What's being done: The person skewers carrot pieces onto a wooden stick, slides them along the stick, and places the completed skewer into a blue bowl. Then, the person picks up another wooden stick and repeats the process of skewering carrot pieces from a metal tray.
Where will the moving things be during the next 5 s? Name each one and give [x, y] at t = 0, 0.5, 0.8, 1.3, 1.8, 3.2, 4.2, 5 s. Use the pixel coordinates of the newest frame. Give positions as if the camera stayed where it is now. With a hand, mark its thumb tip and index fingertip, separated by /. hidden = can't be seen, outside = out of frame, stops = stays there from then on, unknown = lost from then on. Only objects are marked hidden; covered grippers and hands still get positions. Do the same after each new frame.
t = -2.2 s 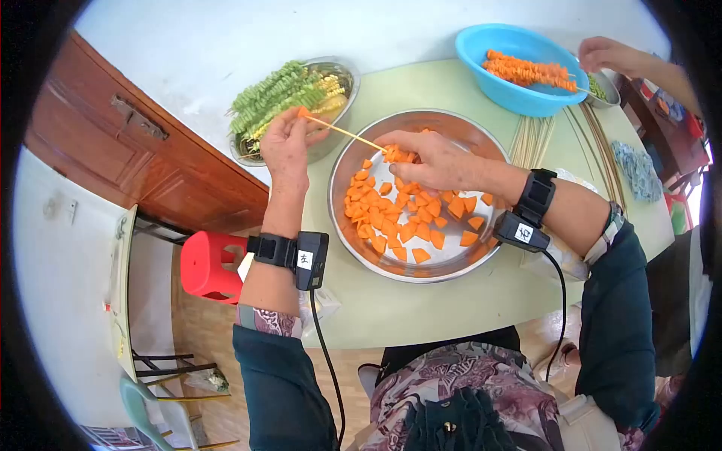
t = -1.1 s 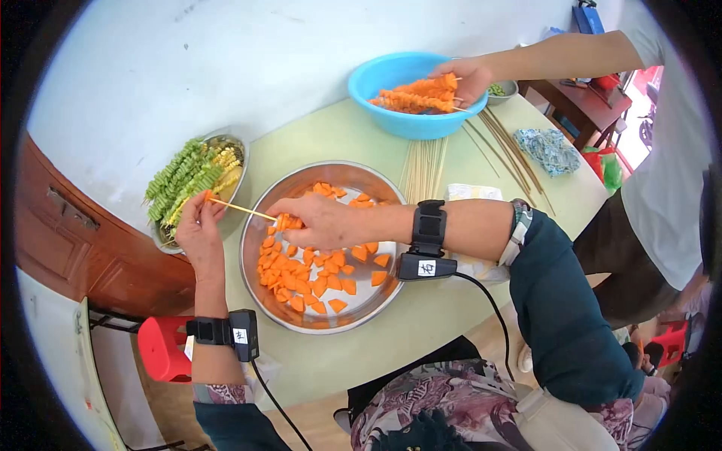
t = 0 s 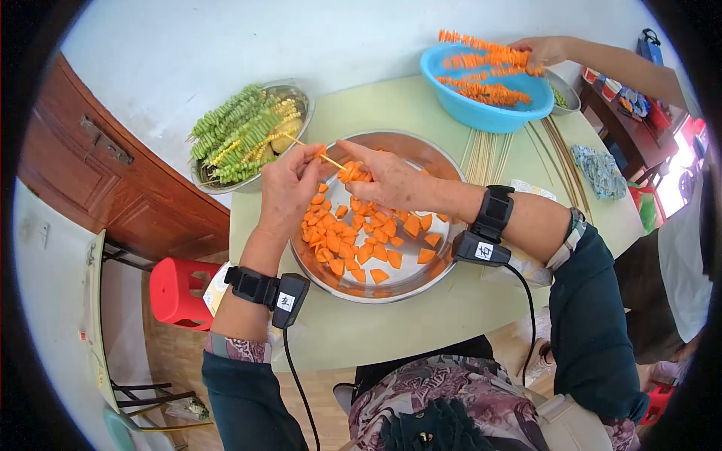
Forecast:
wooden skewer with carrot slices: [354, 173] [358, 150] [360, 148] [359, 152] [357, 156] [354, 177] stops
carrot piece: [322, 152] [345, 147] [350, 142] [349, 146] [348, 153] hidden hidden hidden
carrot piece: hidden hidden hidden hidden [334, 194] [269, 139] stops
left hand: [317, 159]/[321, 149] [329, 166]/[334, 151] [319, 188]/[327, 175] [338, 204]/[352, 177] [328, 199]/[337, 189] [268, 147]/[268, 139] stops
right hand: [355, 188]/[342, 143] [356, 170]/[345, 138] [359, 161]/[347, 141] [359, 164]/[347, 147] [358, 171]/[348, 159] [358, 190]/[343, 167] [359, 193]/[348, 177] [364, 192]/[349, 172]

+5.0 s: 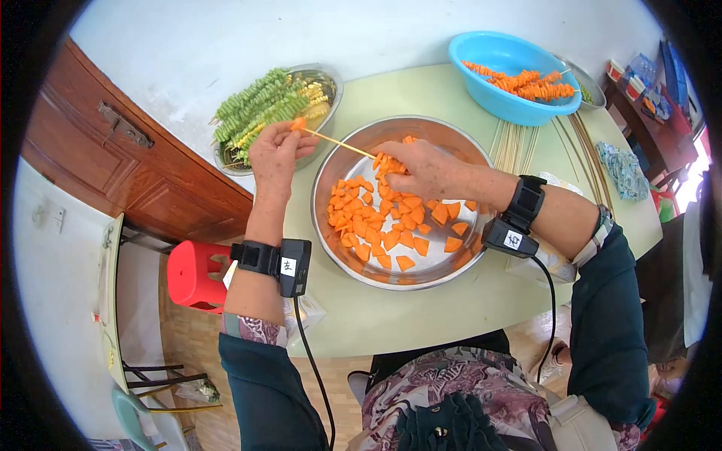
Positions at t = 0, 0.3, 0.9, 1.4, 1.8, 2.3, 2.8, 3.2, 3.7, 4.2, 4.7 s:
wooden skewer with carrot slices: [387, 162] [386, 157] [382, 155] [383, 154] [387, 138] [388, 142] [387, 147] [381, 160] stops
carrot piece: [299, 124] [299, 121] [334, 128] [372, 150] [375, 133] [376, 138] [375, 143] hidden hidden hidden hidden
left hand: [296, 129]/[296, 124] [298, 128]/[300, 121] [329, 137]/[335, 126] [364, 159]/[373, 145] [342, 174]/[351, 159] [348, 189]/[351, 185] [330, 144]/[330, 140] [302, 131]/[299, 125] stops
right hand: [393, 176]/[378, 156] [393, 172]/[381, 148] [386, 170]/[375, 169] [388, 173]/[375, 165] [391, 155]/[376, 142] [393, 159]/[385, 150] [391, 163]/[381, 151] [389, 175]/[376, 158] [390, 177]/[379, 159] [389, 180]/[377, 162] [390, 184]/[375, 178]

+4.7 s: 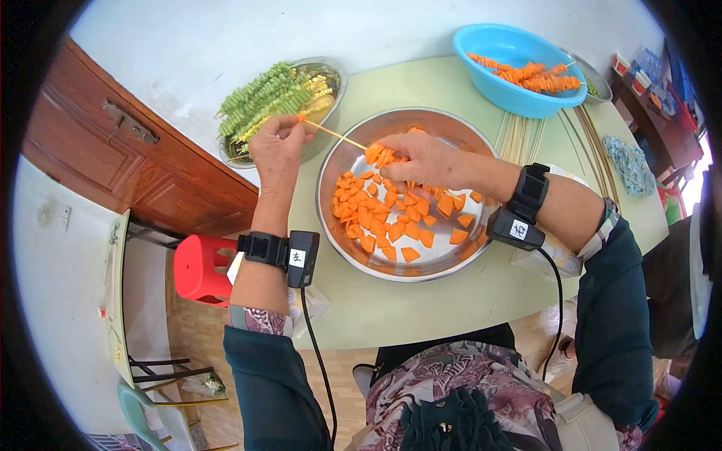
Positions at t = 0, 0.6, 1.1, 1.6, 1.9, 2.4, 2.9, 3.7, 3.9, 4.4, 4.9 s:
wooden skewer with carrot slices: [382, 156] [385, 148] [384, 151] [383, 151] [382, 152] [386, 152] [388, 153] [382, 153] [384, 153] [384, 144] [389, 130]
carrot piece: [301, 117] [300, 113] [301, 113] [302, 113] [302, 114] [304, 115] [308, 114] [307, 116] [308, 115] [349, 127] [375, 124]
left hand: [300, 123]/[301, 121] [298, 119]/[299, 117] [301, 120]/[300, 118] [300, 119]/[300, 118] [300, 119]/[300, 118] [302, 122]/[304, 120] [308, 123]/[307, 120] [306, 122]/[306, 115] [305, 121]/[307, 113] [337, 130]/[340, 124] [348, 142]/[352, 132]
right hand: [393, 175]/[379, 170] [390, 165]/[372, 136] [393, 168]/[379, 145] [392, 169]/[377, 145] [391, 169]/[373, 143] [395, 169]/[378, 143] [394, 169]/[377, 148] [394, 168]/[374, 140] [394, 170]/[374, 144] [392, 161]/[375, 136] [395, 149]/[385, 126]

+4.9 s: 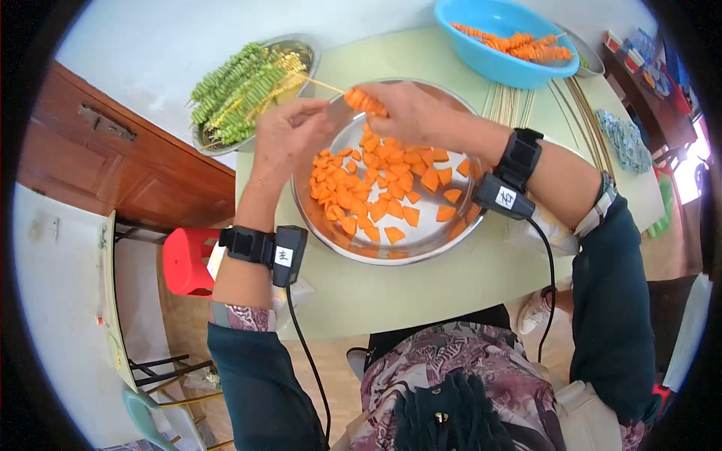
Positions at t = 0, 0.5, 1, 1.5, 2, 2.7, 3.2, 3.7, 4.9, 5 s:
wooden skewer with carrot slices: [365, 103] [370, 101] [367, 102] [369, 99] [373, 93] [372, 101] [392, 67] [442, 110] [504, 110] [496, 110]
carrot piece: hidden hidden hidden hidden hidden [343, 148] [349, 124] [339, 121] [328, 116] [327, 113]
left hand: [322, 118]/[326, 107] [349, 174]/[366, 154] [346, 212]/[353, 203] [384, 222]/[405, 205] [342, 146]/[351, 125] [343, 156]/[348, 146] [342, 138]/[344, 130] [334, 123]/[337, 118] [322, 117]/[327, 112] [323, 114]/[328, 108]
right hand: [373, 122]/[361, 98] [379, 115]/[362, 89] [375, 117]/[362, 99] [374, 117]/[364, 94] [377, 108]/[365, 82] [380, 116]/[367, 91] [379, 54]/[362, 35] [402, 45]/[365, 17] [515, 26]/outside [472, 23]/outside

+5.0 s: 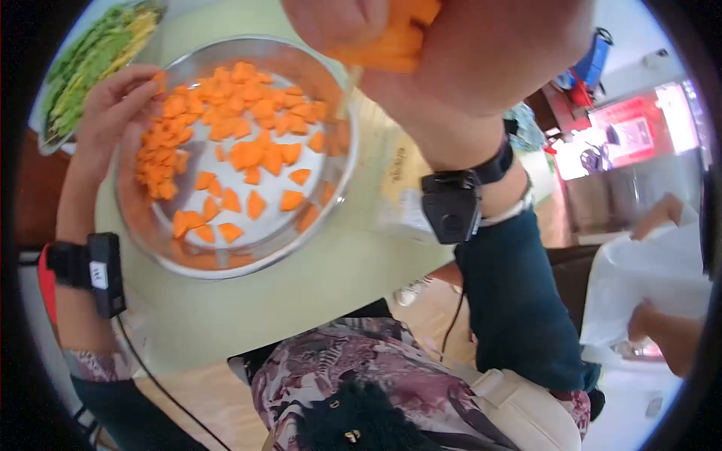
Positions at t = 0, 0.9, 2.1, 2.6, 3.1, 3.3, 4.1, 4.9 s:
wooden skewer with carrot slices: [384, 39] [192, 73] [202, 79] [191, 86] [207, 85] [205, 87] [201, 88] [216, 62]
carrot piece: [159, 81] [105, 56] [111, 56] [121, 58] [150, 66] [150, 68] [183, 82] [198, 58]
left hand: [153, 83]/[162, 75] [98, 64]/[107, 50] [105, 68]/[112, 52] [114, 70]/[123, 52] [142, 78]/[149, 63] [143, 80]/[149, 65] [171, 91]/[183, 76] [149, 130]/[156, 112]

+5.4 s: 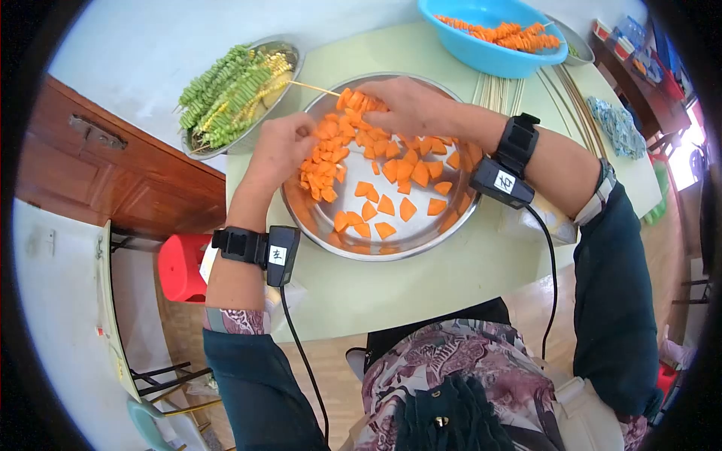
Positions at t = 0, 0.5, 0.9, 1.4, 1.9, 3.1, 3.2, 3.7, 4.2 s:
wooden skewer with carrot slices: [361, 101] [350, 112] [354, 115] [355, 115] [352, 122] [354, 120] [354, 115] stops
carrot piece: [312, 133] [262, 99] [260, 97] [263, 97] [266, 98] [275, 98] [295, 99] [319, 105] [331, 112]
left hand: [310, 145]/[312, 136] [265, 101]/[268, 93] [263, 100]/[265, 93] [266, 102]/[267, 95] [265, 102]/[267, 98] [273, 103]/[277, 97] [290, 107]/[294, 100] [316, 113]/[319, 104] [318, 117]/[326, 105]
right hand: [370, 114]/[356, 96] [360, 129]/[346, 105] [365, 129]/[347, 104] [366, 131]/[350, 106] [361, 137]/[357, 129] [356, 138]/[357, 134] [363, 129]/[360, 118] [355, 134]/[360, 141] [356, 133]/[362, 135]

